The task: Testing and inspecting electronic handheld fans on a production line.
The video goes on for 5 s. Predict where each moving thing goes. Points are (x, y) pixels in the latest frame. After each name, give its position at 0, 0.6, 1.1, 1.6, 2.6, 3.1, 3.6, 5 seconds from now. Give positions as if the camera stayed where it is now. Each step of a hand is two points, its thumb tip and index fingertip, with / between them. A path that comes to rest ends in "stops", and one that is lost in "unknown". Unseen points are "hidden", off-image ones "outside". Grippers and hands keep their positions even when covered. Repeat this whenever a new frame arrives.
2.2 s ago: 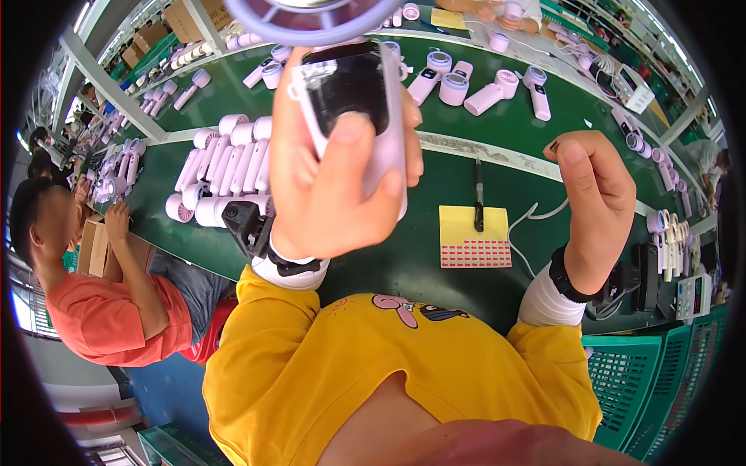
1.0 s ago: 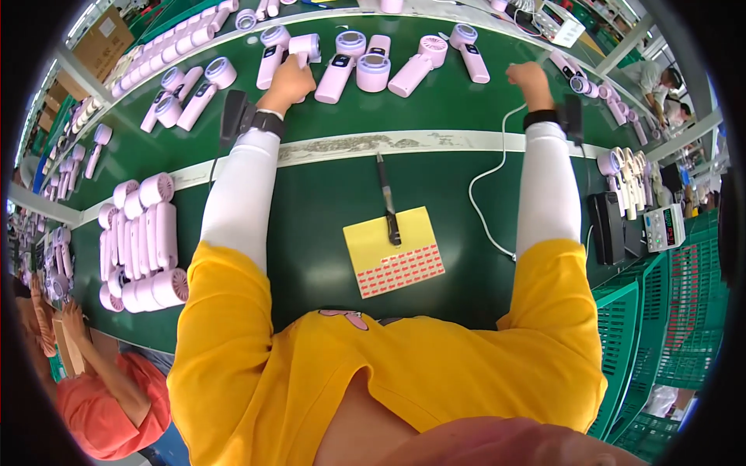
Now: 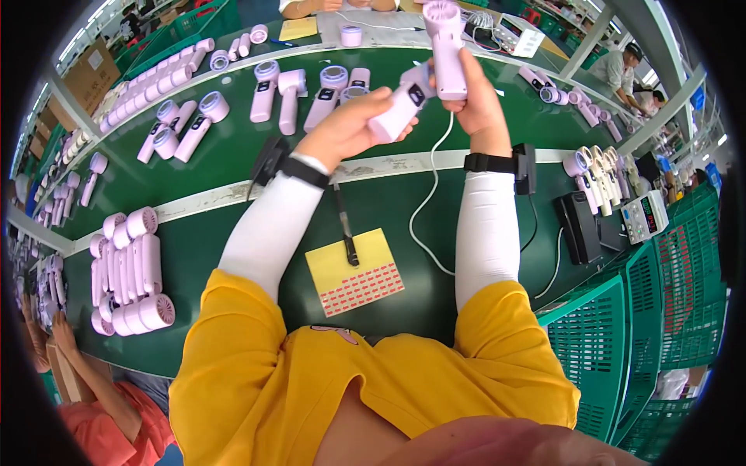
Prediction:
lilac handheld fan: (403, 103) (142, 319) (162, 329) (187, 302) (213, 289) (217, 281) (215, 282) (228, 272)
lilac handheld fan: (446, 52) (260, 184) (286, 222) (314, 237) (317, 249) (312, 250) (312, 245) (307, 244)
white charging cable: (429, 196) (411, 232) (382, 287) (383, 282) (368, 277) (371, 261) (369, 275) (382, 272)
left hand: (393, 109)/(404, 106) (212, 235)/(219, 201) (227, 266)/(227, 225) (248, 276)/(245, 236) (261, 290)/(251, 238) (258, 291)/(250, 241) (259, 285)/(250, 238) (257, 281)/(256, 234)
right hand: (458, 56)/(436, 60) (278, 207)/(294, 179) (281, 254)/(274, 225) (286, 257)/(305, 211) (302, 264)/(291, 226) (306, 265)/(292, 224) (299, 261)/(295, 224) (311, 241)/(302, 222)

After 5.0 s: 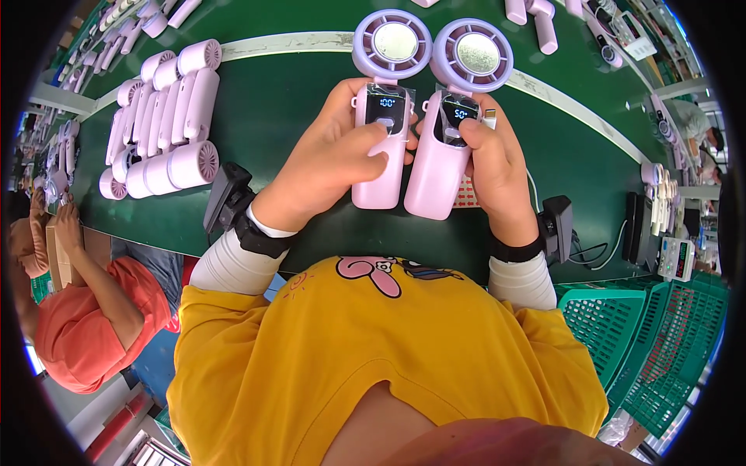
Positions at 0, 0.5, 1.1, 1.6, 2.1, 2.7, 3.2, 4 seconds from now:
lilac handheld fan: (544, 26) (544, 26) (544, 26) (544, 26) (544, 26) (582, 49) (587, 50) (616, 81)
lilac handheld fan: (384, 116) (329, 92) (297, 77) (212, 71) (215, 94) stops
lilac handheld fan: (452, 123) (464, 124) (453, 125) (437, 129) (433, 115) (298, 75) (288, 75) (307, 65)
white charging cable: (534, 186) (543, 195) (541, 193) (545, 177) (547, 174) (538, 154) (544, 154) (551, 159)
left hand: (388, 145)/(389, 90) (328, 105)/(347, 80) (287, 84)/(301, 64) (223, 86)/(223, 67) (341, 100)/(334, 100) (308, 77)/(314, 71) (291, 70)/(299, 68) (313, 70)/(314, 59)
right hand: (471, 122)/(447, 98) (482, 125)/(460, 95) (469, 130)/(451, 93) (454, 134)/(446, 93) (442, 115)/(429, 92) (577, 55)/(591, 64) (577, 62)/(580, 65) (570, 58)/(579, 62)

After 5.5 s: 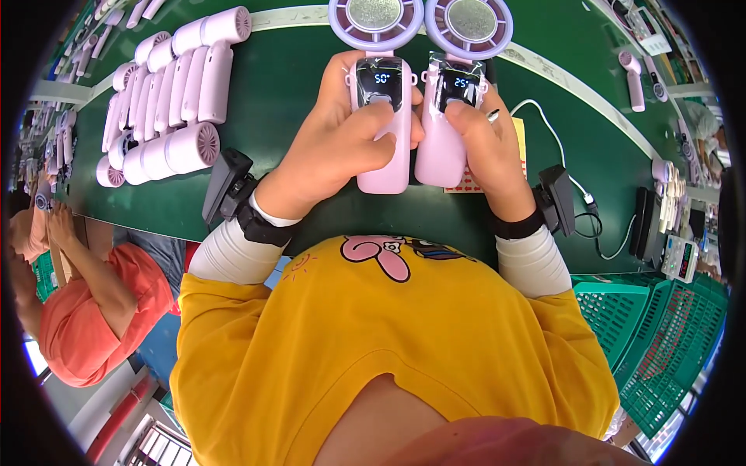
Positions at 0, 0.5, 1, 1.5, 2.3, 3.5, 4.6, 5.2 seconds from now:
lilac handheld fan: (380, 93) (378, 86) (375, 82) (371, 82) (354, 69) (375, 146) stops
lilac handheld fan: (455, 93) (449, 95) (449, 93) (449, 92) (431, 83) (419, 92) stops
lilac handheld fan: hidden hidden hidden hidden outside outside outside (528, 21)
white charging cable: (555, 137) (552, 132) (550, 127) (548, 129) (554, 129) hidden (518, 86) hidden
left hand: (392, 130)/(387, 65) (387, 130)/(384, 67) (383, 129)/(383, 65) (388, 128)/(383, 66) (375, 78)/(366, 67) outside outside (486, 37)/outside
right hand: (452, 105)/(437, 77) (446, 105)/(431, 80) (447, 102)/(429, 78) (444, 102)/(430, 78) (435, 87)/(430, 86) outside outside (548, 23)/outside

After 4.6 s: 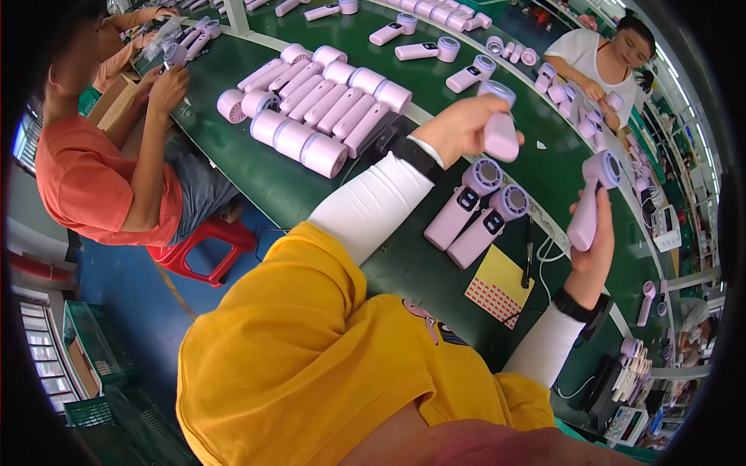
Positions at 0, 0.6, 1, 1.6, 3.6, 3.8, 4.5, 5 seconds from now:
lilac handheld fan: (499, 119) (569, 189) (567, 189) (566, 192) (571, 202) stops
lilac handheld fan: (592, 198) (571, 210) (578, 215) (576, 221) (583, 230) stops
left hand: (507, 101)/(508, 105) (550, 211)/(568, 170) (539, 212)/(565, 167) (534, 212)/(567, 168) (535, 226)/(569, 171) stops
right hand: (606, 190)/(590, 189) (581, 214)/(576, 192) (575, 225)/(588, 193) (575, 234)/(586, 192) (578, 239)/(600, 202) (577, 242)/(598, 200) unknown

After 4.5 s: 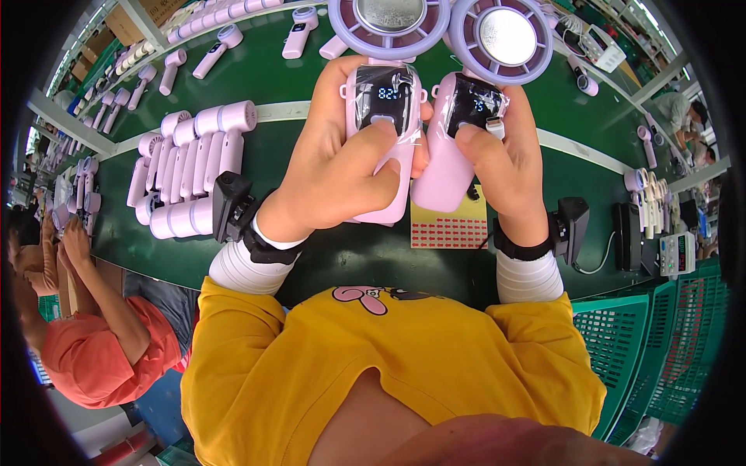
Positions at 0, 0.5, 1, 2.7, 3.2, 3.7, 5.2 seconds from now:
lilac handheld fan: (384, 111) (384, 110) (384, 110) (383, 112) (369, 113) (354, 116) (315, 162)
lilac handheld fan: (471, 113) (471, 112) (468, 111) (465, 115) (466, 110) (472, 117) (426, 169)

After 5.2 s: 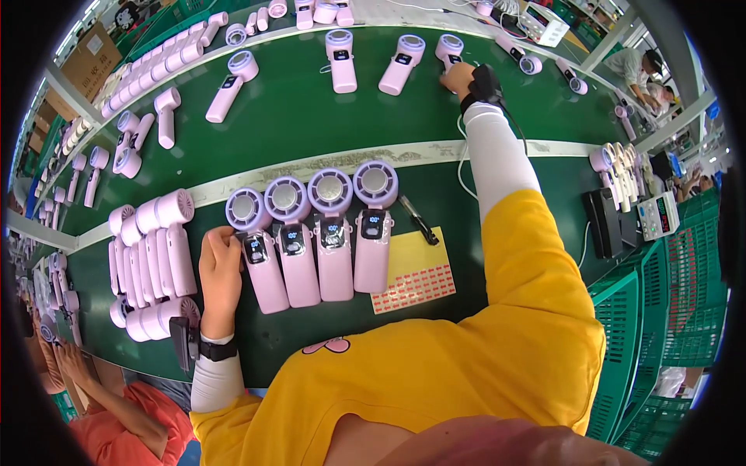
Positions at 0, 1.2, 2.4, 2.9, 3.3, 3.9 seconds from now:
lilac handheld fan: (452, 61) (381, 224) outside (313, 325) (316, 293) (311, 289)
white charging cable: (460, 169) (437, 271) hidden (420, 358) (426, 355) (422, 337)
left hand: (232, 240)/(236, 237) (383, 291)/(373, 232) unknown
right hand: (442, 76)/(454, 76) (483, 141)/(431, 88) (430, 251)/(411, 213) (407, 332)/(388, 310) (378, 322)/(399, 312) (363, 288)/(376, 296)

